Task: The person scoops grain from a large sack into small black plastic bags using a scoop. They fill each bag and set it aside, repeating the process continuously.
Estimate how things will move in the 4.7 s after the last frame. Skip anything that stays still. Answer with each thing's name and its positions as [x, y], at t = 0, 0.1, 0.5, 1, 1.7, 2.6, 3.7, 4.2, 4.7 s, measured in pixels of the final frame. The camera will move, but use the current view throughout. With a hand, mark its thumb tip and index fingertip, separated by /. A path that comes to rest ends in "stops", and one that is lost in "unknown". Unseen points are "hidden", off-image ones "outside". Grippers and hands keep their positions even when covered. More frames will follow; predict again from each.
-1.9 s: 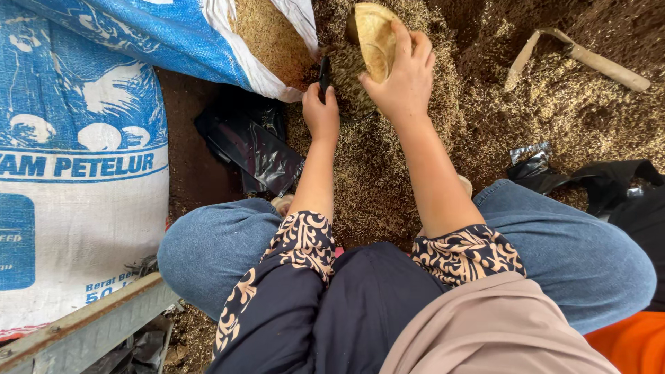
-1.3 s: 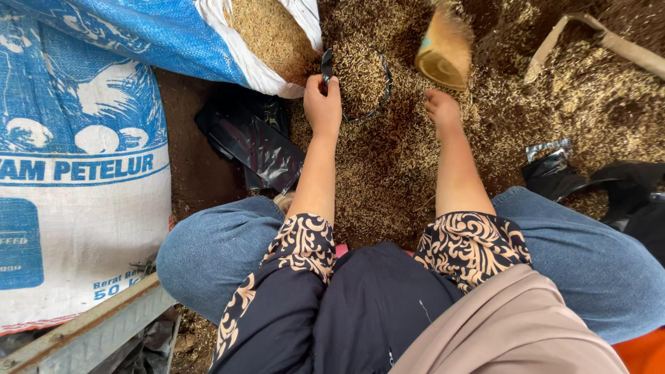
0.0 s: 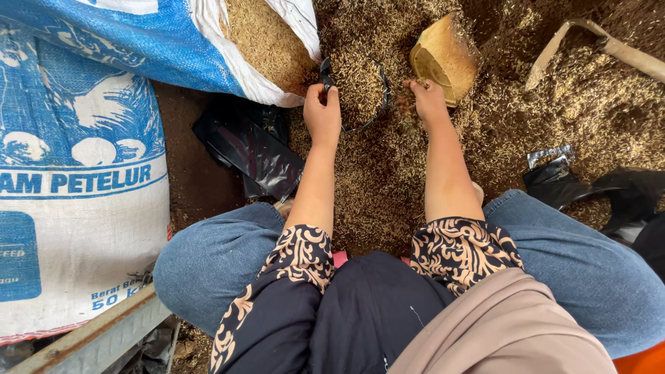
black plastic bag: [354, 91] [355, 91] [356, 96] [372, 85] [372, 97] [380, 80] [396, 94] [409, 86] [408, 81]
left hand: [333, 87]/[330, 92] [333, 86]/[329, 91] [327, 84]/[325, 85] [328, 77]/[324, 77] [356, 97]/[345, 116] [353, 110]/[345, 108] [370, 89]/[354, 86] [389, 106]/[384, 97] [396, 101]/[394, 96]
right hand: [410, 88]/[402, 84] [405, 94]/[401, 81] [381, 87]/[388, 86] [420, 69]/[430, 63] [396, 102]/[408, 78] [396, 72]/[396, 78] [415, 86]/[434, 74] [397, 113]/[394, 109] [393, 106]/[389, 96]

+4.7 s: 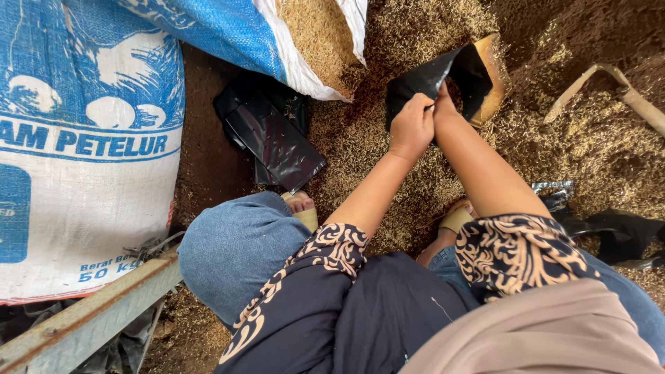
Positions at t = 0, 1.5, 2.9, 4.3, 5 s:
black plastic bag: [439, 88] [428, 82] [432, 116] [411, 100] [419, 88]
left hand: [429, 107]/[429, 101] [435, 62]/[399, 54] [436, 115]/[438, 111] [390, 69]/[381, 72] [400, 43]/[394, 45]
right hand: [413, 111]/[410, 100] [464, 69]/[485, 56] [426, 129]/[425, 119] [443, 92]/[465, 72] [462, 100]/[475, 74]

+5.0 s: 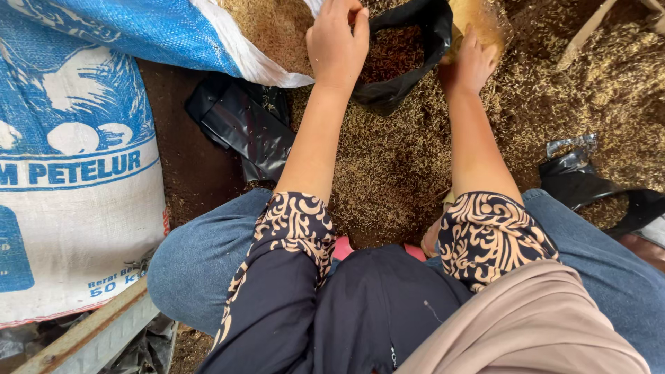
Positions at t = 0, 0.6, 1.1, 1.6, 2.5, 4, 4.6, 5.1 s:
yellowish plastic scoop: [476, 29] [463, 90] [466, 128] [454, 126] [466, 55] [464, 88] [492, 38] [519, 32]
black plastic bag: [398, 57] [379, 59] [379, 59] [379, 59] [370, 59] [392, 55] [386, 57] [392, 55]
left hand: [363, 11]/[357, 14] [307, 74]/[298, 68] [359, 133]/[332, 152] [425, 105]/[399, 105] [391, 95]/[390, 94] [360, 32]/[348, 14] [355, 34]/[347, 21] [355, 24]/[348, 25]
right hand: [456, 59]/[468, 27] [482, 92]/[492, 88] [495, 132]/[508, 93] [468, 135]/[487, 101] [503, 40]/outside [478, 109]/[494, 75] [519, 44]/outside [522, 50]/[591, 14]

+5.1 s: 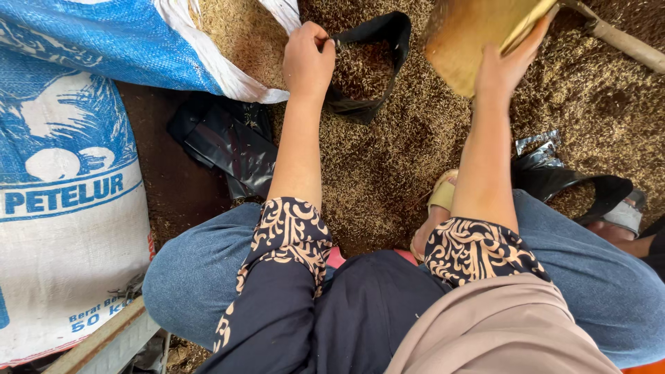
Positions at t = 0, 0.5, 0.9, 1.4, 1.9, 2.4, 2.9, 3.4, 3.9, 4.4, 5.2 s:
yellowish plastic scoop: [478, 39] [434, 81] stops
black plastic bag: [365, 66] [370, 77] [373, 65] [366, 59] [492, 68] [648, 150] [625, 175] stops
stack of flat black plastic bags: [231, 146] [231, 146] [231, 146] [231, 146] [231, 146] [231, 146] [231, 146] [236, 151] [245, 154] [233, 147] [303, 142]
left hand: [328, 42]/[322, 43] [352, 48]/[339, 59] [333, 46]/[321, 62] [324, 39]/[315, 55] [364, 21]/[364, 32] [375, 92]/[374, 93] [384, 101]/[382, 91] [286, 175]/[261, 150] [279, 178]/[261, 165] [267, 161]/[261, 159] [308, 138]/[314, 137]
right hand: [483, 56]/[540, 21] [402, 68]/[411, 88] [414, 58]/[414, 68] [387, 99]/[386, 73] [553, 58]/[552, 59] [627, 114]/[638, 103] [485, 74]/[481, 52] [315, 130]/[311, 119] [300, 155]/[294, 146] [282, 175]/[280, 165] [317, 140]/[309, 128]

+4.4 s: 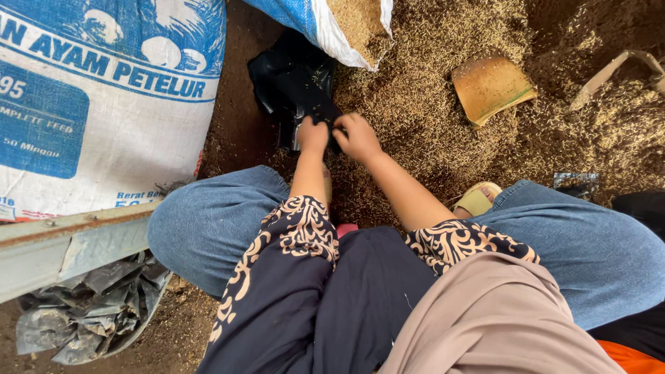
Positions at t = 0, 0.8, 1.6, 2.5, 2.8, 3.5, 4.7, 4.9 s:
stack of flat black plastic bags: [308, 96] [383, 106] [394, 105] [404, 108] [404, 105] [313, 97] [324, 101] [324, 101]
black plastic bag: hidden hidden hidden hidden hidden [477, 92] [409, 62] [415, 62]
left hand: [322, 125]/[316, 123] [377, 108]/[379, 112] [389, 103]/[391, 107] [396, 116]/[394, 112] [396, 109]/[392, 110] [306, 112]/[287, 103] [416, 83]/[419, 77] [424, 86]/[421, 75]
right hand: [339, 135]/[340, 127] [385, 111]/[379, 100] [401, 107]/[395, 97] [404, 111]/[400, 105] [404, 103]/[409, 103] [507, 80]/[499, 82] [426, 80]/[425, 75] [430, 76]/[427, 79]

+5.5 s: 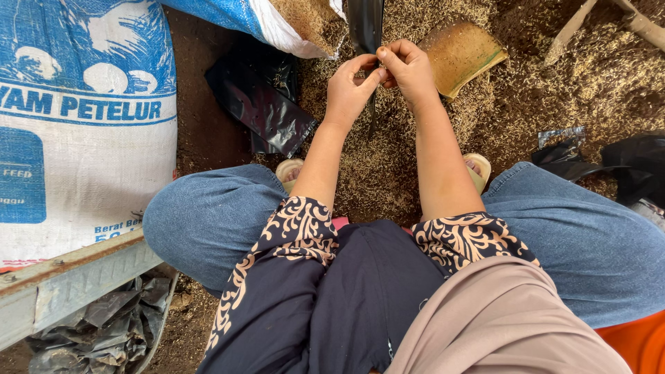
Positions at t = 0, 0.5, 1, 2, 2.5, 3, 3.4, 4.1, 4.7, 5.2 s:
black plastic bag: [366, 36] [366, 39] [355, 49] [377, 35] [385, 88] [356, 78] [371, 42] [380, 60] [379, 73] [405, 70]
left hand: [382, 70]/[375, 57] [377, 69]/[373, 58] [364, 68]/[363, 72] [352, 74]/[353, 65] [372, 69]/[369, 67] [336, 58]/[334, 62] [364, 64]/[364, 58] [381, 64]/[372, 44] [353, 59]/[352, 62] [385, 87]/[379, 61]
right hand: [382, 50]/[383, 55] [382, 54]/[383, 57] [373, 61]/[375, 65] [385, 62]/[385, 52] [396, 71]/[390, 61] [369, 96]/[367, 65] [370, 51]/[375, 51] [390, 46]/[384, 51] [402, 48]/[403, 49] [425, 52]/[419, 54]

